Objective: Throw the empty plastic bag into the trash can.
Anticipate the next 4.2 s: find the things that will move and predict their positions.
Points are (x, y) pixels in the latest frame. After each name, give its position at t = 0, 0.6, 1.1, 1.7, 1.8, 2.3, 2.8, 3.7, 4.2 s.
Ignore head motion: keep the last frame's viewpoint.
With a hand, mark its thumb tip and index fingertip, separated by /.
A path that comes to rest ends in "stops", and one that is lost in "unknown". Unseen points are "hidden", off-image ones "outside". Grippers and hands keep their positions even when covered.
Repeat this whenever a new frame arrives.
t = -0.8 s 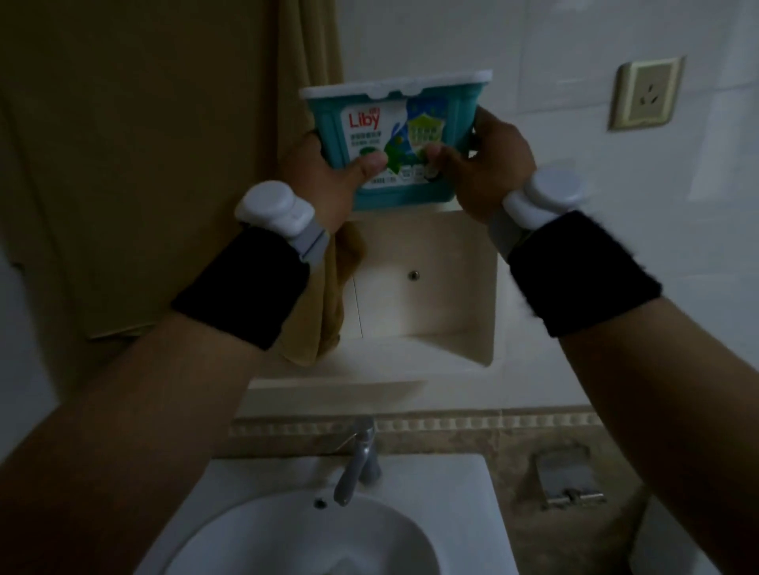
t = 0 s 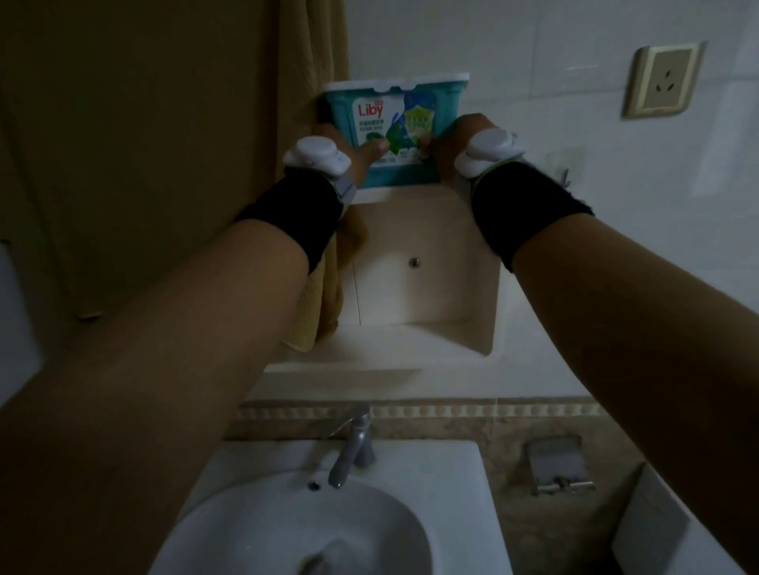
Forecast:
clear empty plastic bag: (337, 557) (337, 557) (337, 557) outside (350, 569) (457, 570) outside outside outside
left hand: (388, 143)/(364, 138) (343, 493)/(348, 495) outside outside/(336, 572) outside (427, 552)/(436, 543) (539, 568)/(565, 572) outside/(496, 555) outside/(493, 551)
right hand: (424, 144)/(435, 142) (344, 484)/(349, 496) outside outside (358, 553)/outside outside/(469, 567) outside outside outside

